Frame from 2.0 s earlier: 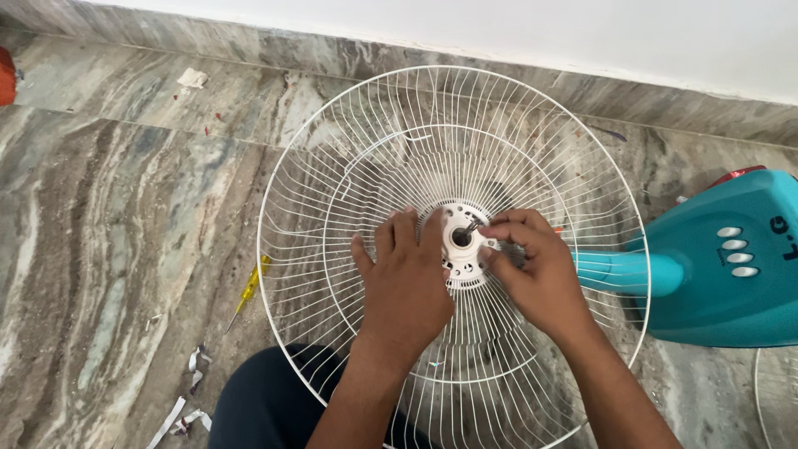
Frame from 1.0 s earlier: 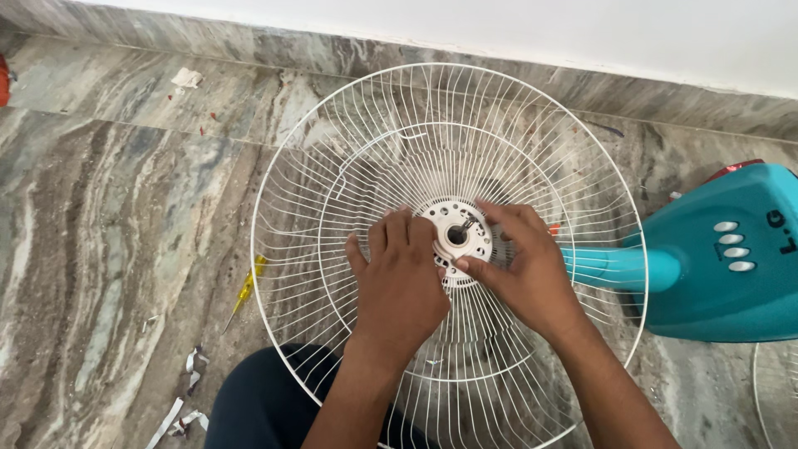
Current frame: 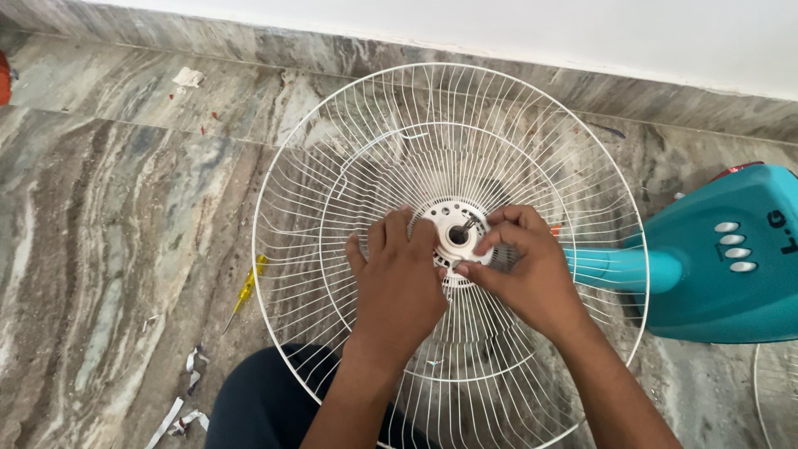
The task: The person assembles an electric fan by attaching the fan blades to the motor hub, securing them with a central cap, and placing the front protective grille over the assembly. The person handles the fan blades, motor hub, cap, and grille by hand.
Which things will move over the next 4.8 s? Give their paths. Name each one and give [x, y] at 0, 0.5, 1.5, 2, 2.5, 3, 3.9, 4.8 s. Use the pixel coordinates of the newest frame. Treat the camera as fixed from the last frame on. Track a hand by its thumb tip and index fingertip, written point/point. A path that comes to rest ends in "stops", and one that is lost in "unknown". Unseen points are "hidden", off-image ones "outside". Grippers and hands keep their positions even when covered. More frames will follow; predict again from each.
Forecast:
left hand: [442, 270]/[429, 238] [435, 266]/[426, 227] [440, 268]/[432, 221] [440, 270]/[427, 249] [439, 268]/[433, 264] [443, 271]/[431, 233] [444, 263]/[424, 213] [431, 241]/[422, 233]
right hand: [456, 271]/[478, 253] [459, 274]/[480, 253] [459, 275]/[477, 233] [450, 278]/[474, 200] [457, 272]/[473, 226] [459, 275]/[476, 224] [462, 269]/[480, 238] [454, 275]/[468, 223]

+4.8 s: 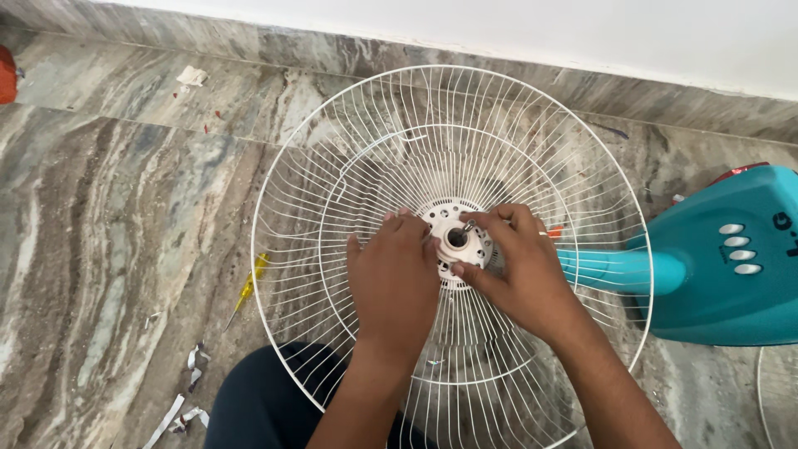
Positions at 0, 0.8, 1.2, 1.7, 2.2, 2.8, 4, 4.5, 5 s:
left hand: [431, 239]/[422, 230] [428, 243]/[424, 232] [426, 239]/[420, 227] [472, 260]/[427, 228] [452, 260]/[427, 229] [436, 250]/[429, 233] [423, 251]/[433, 222] [424, 243]/[427, 229] [437, 247]/[429, 241]
right hand: [455, 273]/[469, 220] [454, 282]/[481, 255] [452, 284]/[479, 253] [457, 296]/[461, 215] [452, 292]/[475, 224] [452, 278]/[478, 235] [461, 267]/[479, 248] [458, 274]/[479, 244] [469, 253]/[469, 227]

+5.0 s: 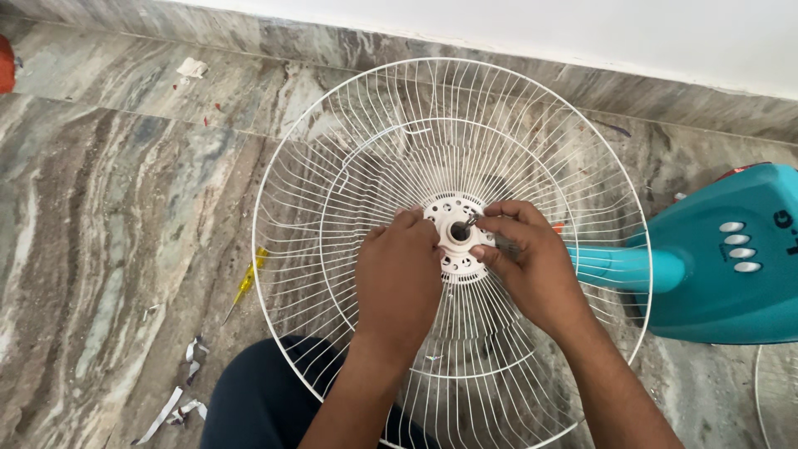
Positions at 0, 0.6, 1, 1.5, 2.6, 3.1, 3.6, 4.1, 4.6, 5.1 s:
left hand: [441, 245]/[433, 239] [442, 250]/[437, 249] [445, 260]/[438, 251] [432, 259]/[443, 213] [422, 240]/[428, 243] [447, 259]/[433, 217] [428, 245]/[439, 221] [422, 236]/[435, 218] [430, 239]/[438, 224] [449, 260]/[437, 221]
right hand: [473, 251]/[473, 226] [479, 245]/[476, 223] [474, 250]/[478, 226] [445, 269]/[484, 234] [469, 259]/[474, 230] [478, 247]/[477, 233] [467, 261]/[474, 223] [462, 267]/[464, 212] [469, 260]/[470, 198] [456, 266]/[473, 207]

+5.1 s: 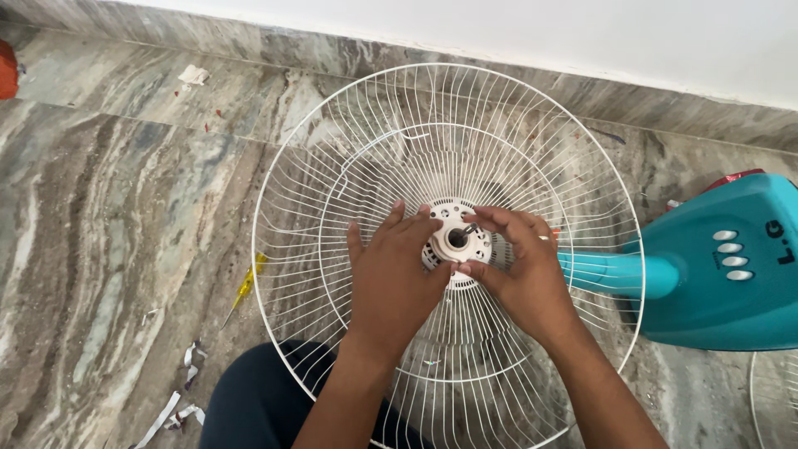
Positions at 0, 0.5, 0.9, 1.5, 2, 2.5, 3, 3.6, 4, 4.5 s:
left hand: [451, 265]/[439, 226] [467, 265]/[438, 225] [452, 266]/[437, 222] [451, 264]/[438, 222] [448, 263]/[439, 223] [447, 263]/[442, 221] [442, 259]/[441, 223] [443, 256]/[434, 218] [442, 260]/[421, 208] [439, 252]/[421, 209]
right hand: [458, 271]/[474, 212] [468, 270]/[481, 207] [469, 266]/[485, 210] [474, 266]/[484, 208] [476, 265]/[485, 212] [473, 267]/[482, 210] [476, 269]/[477, 216] [471, 263]/[475, 203] [465, 265]/[454, 222] [464, 264]/[456, 217]

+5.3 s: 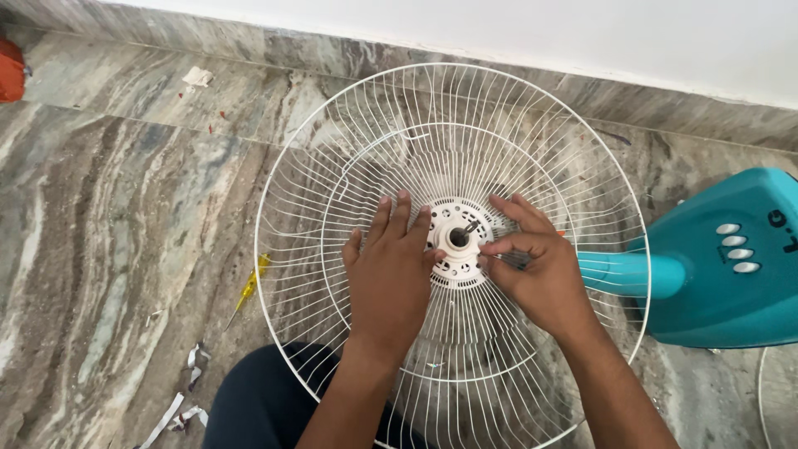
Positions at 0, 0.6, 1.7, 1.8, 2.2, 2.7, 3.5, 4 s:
white plastic locking nut: [459, 238] [460, 239] [438, 237] stops
left hand: [439, 250]/[424, 211] [439, 249]/[426, 210] [617, 236]/[588, 150] [769, 280]/[755, 178] outside outside outside outside
right hand: [482, 265]/[480, 255] [481, 263]/[486, 259] outside outside outside outside outside outside

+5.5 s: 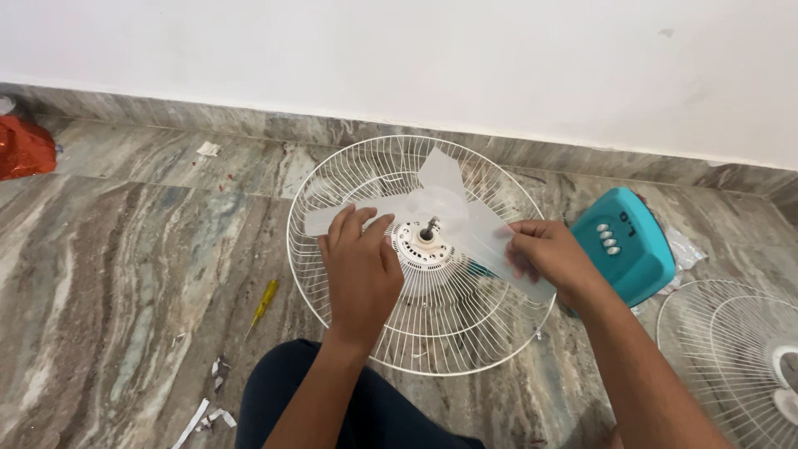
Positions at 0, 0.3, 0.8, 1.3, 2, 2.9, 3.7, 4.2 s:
translucent three-blade fan propeller: [438, 210] [436, 207] [422, 217] [421, 213] [421, 220] stops
left hand: [384, 242]/[390, 222] [387, 248]/[372, 226] [439, 236]/[414, 200] [430, 236]/[411, 202] [424, 239]/[417, 207] [435, 248]/[417, 210] [411, 231]/[412, 212] [445, 257]/[420, 213]
right hand: [513, 246]/[496, 237] [511, 243]/[495, 233] [486, 252]/[477, 227] [461, 298]/[454, 248] [444, 311]/[445, 255] [429, 274]/[433, 234] [436, 261]/[433, 246] [450, 262]/[451, 220]

